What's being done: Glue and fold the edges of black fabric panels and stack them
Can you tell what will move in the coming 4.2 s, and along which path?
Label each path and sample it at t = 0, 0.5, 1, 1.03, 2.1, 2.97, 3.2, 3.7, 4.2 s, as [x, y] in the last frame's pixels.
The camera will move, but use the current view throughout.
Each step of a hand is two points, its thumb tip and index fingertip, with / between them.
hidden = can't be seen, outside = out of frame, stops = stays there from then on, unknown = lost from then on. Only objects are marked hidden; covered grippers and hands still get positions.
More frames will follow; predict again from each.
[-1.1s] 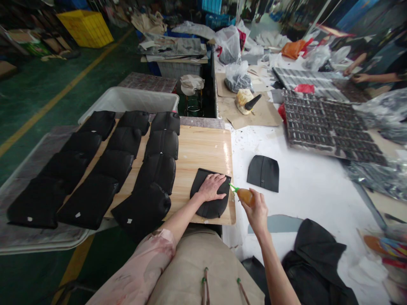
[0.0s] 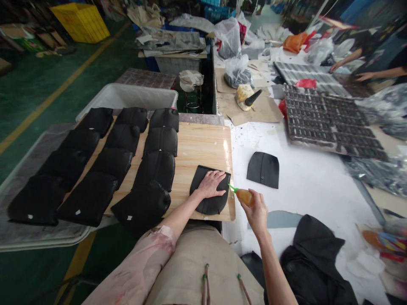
glue bottle with green nozzle: [244, 197] [245, 202] [245, 205] [245, 205] [244, 216] [244, 220] [243, 219] [240, 227] [238, 230]
left hand: [225, 192]/[227, 177] [225, 191]/[227, 176] [220, 210]/[222, 204] [220, 210]/[222, 204] [220, 212]/[221, 208] [219, 212]/[218, 208] [219, 212]/[217, 208] [217, 210]/[217, 208] [216, 209]/[217, 208]
right hand: [243, 198]/[248, 190] [243, 204]/[248, 196] [242, 206]/[248, 198] [242, 206]/[248, 198] [240, 217]/[248, 208] [240, 222]/[247, 212] [239, 221]/[247, 212] [237, 229]/[244, 220] [235, 232]/[242, 221]

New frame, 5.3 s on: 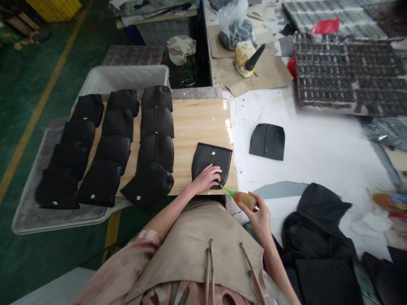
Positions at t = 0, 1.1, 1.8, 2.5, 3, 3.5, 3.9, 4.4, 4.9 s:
glue bottle with green nozzle: [244, 201] [243, 195] [241, 194] [242, 195] [239, 198] [235, 201] [235, 201] [227, 205] [228, 205]
left hand: [219, 184]/[219, 183] [224, 174]/[222, 172] [225, 172]/[223, 170] [214, 181]/[217, 175] [214, 184]/[216, 177] [211, 183]/[216, 176] [210, 184]/[215, 176] stops
right hand: [242, 203]/[248, 195] [239, 198]/[249, 189] [239, 197]/[246, 186] [239, 197]/[247, 188] [237, 201]/[244, 191] [234, 204]/[239, 193] [234, 204]/[239, 193] [226, 207]/[231, 196] [226, 207]/[232, 195]

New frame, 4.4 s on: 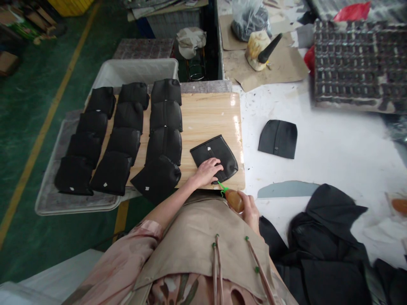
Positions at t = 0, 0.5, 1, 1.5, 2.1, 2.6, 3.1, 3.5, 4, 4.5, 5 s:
glue bottle with green nozzle: [233, 200] [235, 200] [229, 201] [230, 201] [235, 200] [231, 201] [239, 199] [244, 196] [248, 195] [242, 198] [238, 197]
right hand: [232, 203]/[238, 192] [233, 202]/[239, 191] [229, 205]/[233, 192] [231, 206]/[232, 192] [235, 204]/[238, 191] [230, 205]/[232, 192] [236, 203]/[241, 191] [240, 198]/[247, 188] [245, 198]/[252, 188] [238, 200]/[246, 190] [234, 199]/[240, 189]

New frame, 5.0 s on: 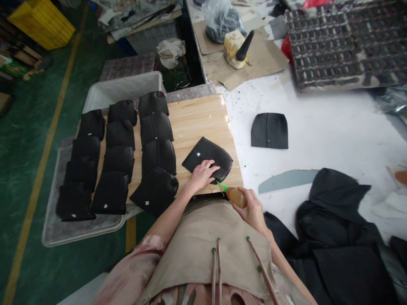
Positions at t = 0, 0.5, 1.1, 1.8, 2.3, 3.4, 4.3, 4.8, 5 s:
glue bottle with green nozzle: [237, 197] [269, 188] [252, 195] [247, 194] [249, 191] [238, 199] [230, 200] [225, 201] [223, 200]
left hand: [213, 178]/[219, 168] [222, 175]/[221, 164] [225, 173]/[222, 163] [225, 173]/[222, 163] [226, 173]/[222, 162] [225, 174]/[221, 163] [214, 177]/[213, 168] [200, 172]/[199, 171] [196, 175]/[192, 178]
right hand: [233, 200]/[237, 188] [280, 188]/[265, 179] [247, 198]/[257, 189] [244, 197]/[251, 186] [246, 194]/[253, 184] [236, 201]/[242, 190] [229, 202]/[232, 191] [224, 204]/[228, 192] [222, 205]/[225, 192]

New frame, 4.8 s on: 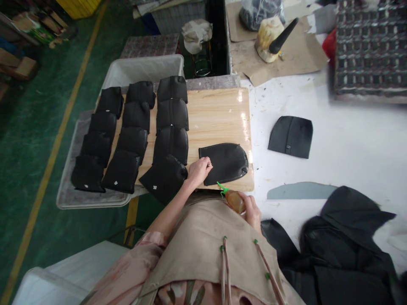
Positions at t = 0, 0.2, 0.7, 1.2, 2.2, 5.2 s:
glue bottle with green nozzle: [235, 201] [232, 200] [225, 199] [225, 198] [277, 193] hidden
black panel with white sticker: [223, 164] [224, 164] [223, 163] [223, 164] [228, 165] [209, 80]
left hand: [212, 167]/[211, 166] [207, 170]/[202, 172] [206, 171]/[203, 174] [206, 171]/[203, 175] [210, 163]/[203, 166] [213, 89]/[208, 85]
right hand: [234, 204]/[238, 193] [230, 204]/[235, 192] [225, 202]/[227, 191] [226, 201]/[227, 190] [289, 191]/[278, 183] unknown

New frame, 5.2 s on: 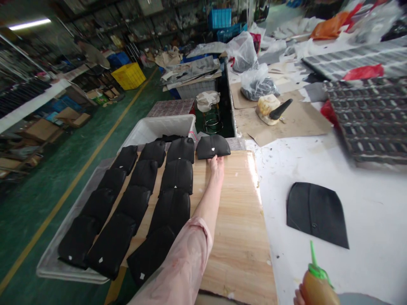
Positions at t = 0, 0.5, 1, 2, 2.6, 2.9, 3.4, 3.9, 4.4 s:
black panel with center seam: [316, 213] [316, 213] [316, 213] [303, 204] [235, 238] [237, 241] [237, 241] [240, 239] [235, 232]
left hand: [218, 153]/[213, 149] [217, 156]/[212, 152] [224, 162]/[224, 163] [312, 218]/[311, 216] [222, 228]/[226, 222] [211, 233]/[208, 224] [266, 243]/[270, 248] [219, 234]/[211, 238] [217, 221]/[211, 213]

